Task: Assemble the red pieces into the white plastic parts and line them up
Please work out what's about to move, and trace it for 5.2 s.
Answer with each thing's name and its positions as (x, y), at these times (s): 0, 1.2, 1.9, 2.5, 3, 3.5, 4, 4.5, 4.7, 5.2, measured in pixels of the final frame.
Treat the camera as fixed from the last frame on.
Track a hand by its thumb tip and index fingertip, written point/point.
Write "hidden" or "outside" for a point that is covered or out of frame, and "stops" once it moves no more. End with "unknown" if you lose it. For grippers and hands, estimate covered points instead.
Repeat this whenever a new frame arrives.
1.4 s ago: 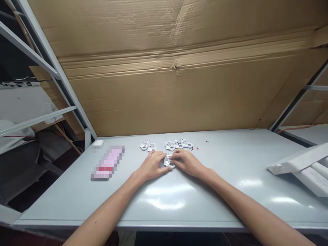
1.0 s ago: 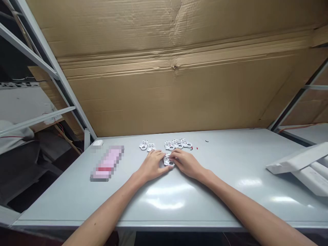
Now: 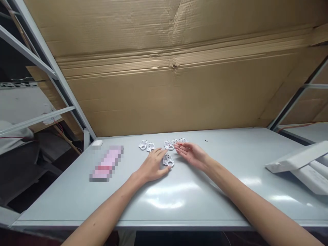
white plastic part: (169, 161) (159, 148) (158, 147) stops
white plastic part: (169, 145) (169, 145) (168, 146) (168, 151) (168, 157) (169, 160) stops
left hand: (171, 168)/(171, 152) (169, 166)/(167, 161) (163, 161)/(162, 151) (162, 158)/(161, 150) (167, 163)/(166, 149) (169, 166)/(169, 156) (169, 165)/(169, 156) (169, 165)/(168, 157) stops
right hand: (181, 145)/(179, 143) (195, 145)/(192, 143) (171, 158)/(166, 157) (172, 158)/(167, 153) (173, 157)/(169, 156) (172, 158)/(169, 162) (177, 142)/(176, 143) (183, 142)/(180, 138) (183, 138)/(180, 140) (186, 134)/(172, 142)

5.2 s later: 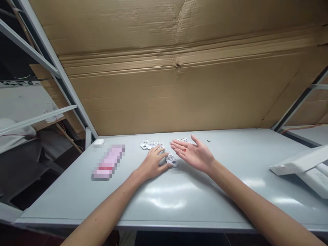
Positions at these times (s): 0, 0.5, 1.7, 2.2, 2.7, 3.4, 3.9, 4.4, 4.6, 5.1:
white plastic part: (172, 160) (172, 160) (171, 161) (172, 151) (171, 147) stops
white plastic part: (177, 140) (177, 140) (177, 140) (177, 140) (177, 140) (179, 145) (179, 152) (168, 161) stops
left hand: (172, 165)/(170, 158) (172, 166)/(170, 158) (168, 162)/(165, 151) (167, 161)/(164, 151) (167, 161)/(164, 152) (166, 161)/(165, 153) (165, 161)/(164, 153) (165, 165)/(166, 153) (168, 168)/(169, 154) (171, 166)/(171, 159)
right hand: (189, 134)/(174, 142) (185, 141)/(176, 140) (174, 167)/(166, 159) (174, 156)/(169, 150) (168, 166)/(168, 156) (177, 159)/(176, 156) (179, 156)/(177, 153) (171, 164)/(166, 157) (174, 158)/(170, 157) (175, 159)/(171, 163)

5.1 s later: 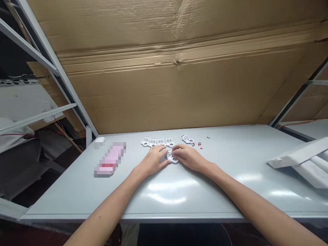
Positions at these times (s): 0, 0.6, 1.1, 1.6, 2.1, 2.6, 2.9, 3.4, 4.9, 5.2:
white plastic part: (172, 157) (173, 157) (173, 157) (173, 157) (173, 157) (174, 156) (173, 156) (180, 151) (177, 140) (177, 140)
small red piece: hidden (174, 148) (179, 141) (178, 141) (192, 133) hidden hidden hidden (197, 143) (197, 143)
left hand: (172, 162)/(172, 155) (171, 162)/(172, 154) (172, 161)/(172, 154) (172, 162)/(172, 155) (172, 161)/(172, 154) (171, 161)/(172, 154) (172, 160)/(170, 148) (169, 155)/(169, 150) (168, 157)/(166, 147) (167, 157)/(166, 148)
right hand: (176, 155)/(172, 159) (176, 146)/(174, 149) (182, 142)/(180, 139) (184, 136)/(176, 140) (192, 135)/(189, 136) (198, 143)/(198, 145) (180, 153)/(175, 148) (180, 155)/(175, 150) (176, 153)/(172, 146) (178, 150)/(173, 145)

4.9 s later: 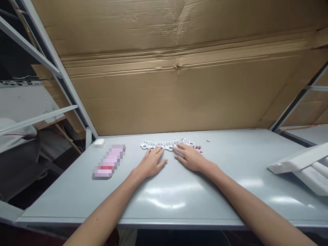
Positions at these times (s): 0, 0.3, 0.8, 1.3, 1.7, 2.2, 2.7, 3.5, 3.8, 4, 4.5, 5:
white plastic part: (187, 142) (187, 142) (185, 142) (186, 144) (177, 151) (172, 158) stops
left hand: (167, 160)/(166, 150) (167, 160)/(166, 151) (165, 160)/(166, 153) (165, 160)/(165, 153) (164, 158)/(165, 152) (167, 161)/(169, 153) (173, 166)/(170, 156) stops
right hand: (176, 156)/(172, 149) (177, 154)/(172, 148) (185, 148)/(181, 148) (187, 146)/(182, 140) (177, 155)/(173, 145) (175, 157)/(171, 158) (174, 156)/(171, 162) (185, 149)/(182, 140) (187, 142)/(180, 140) (187, 141)/(179, 140) (183, 144)/(177, 141) (195, 145)/(190, 142)

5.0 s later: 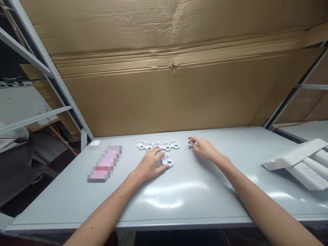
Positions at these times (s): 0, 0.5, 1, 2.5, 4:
white plastic part: (167, 160) (166, 159) (182, 142) stops
left hand: (169, 166)/(167, 155) (157, 153)/(152, 144) (157, 157)/(154, 149) (161, 159)/(160, 149) (150, 153)/(148, 144)
right hand: (192, 144)/(186, 141) (170, 164)/(163, 154) (178, 145)/(177, 136) (168, 161)/(166, 150) (166, 173)/(162, 164)

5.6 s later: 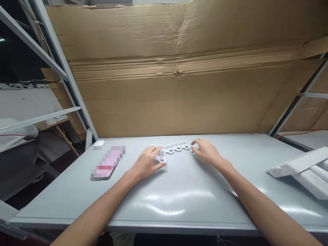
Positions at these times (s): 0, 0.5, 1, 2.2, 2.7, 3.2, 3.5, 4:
white plastic part: (161, 156) (167, 163) (165, 161) (169, 161) stops
small red piece: (192, 147) (190, 144) (176, 150) (175, 150) (171, 156) (172, 158) hidden hidden
left hand: (164, 163)/(164, 148) (168, 171)/(167, 158) (168, 168)/(165, 157) (169, 178)/(172, 168) stops
right hand: (192, 147)/(190, 146) (189, 145)/(188, 146) (176, 148)/(177, 148) (174, 149)/(174, 152) (173, 156)/(172, 157) (174, 158)/(170, 159) (174, 159)/(169, 161) (174, 160)/(169, 162)

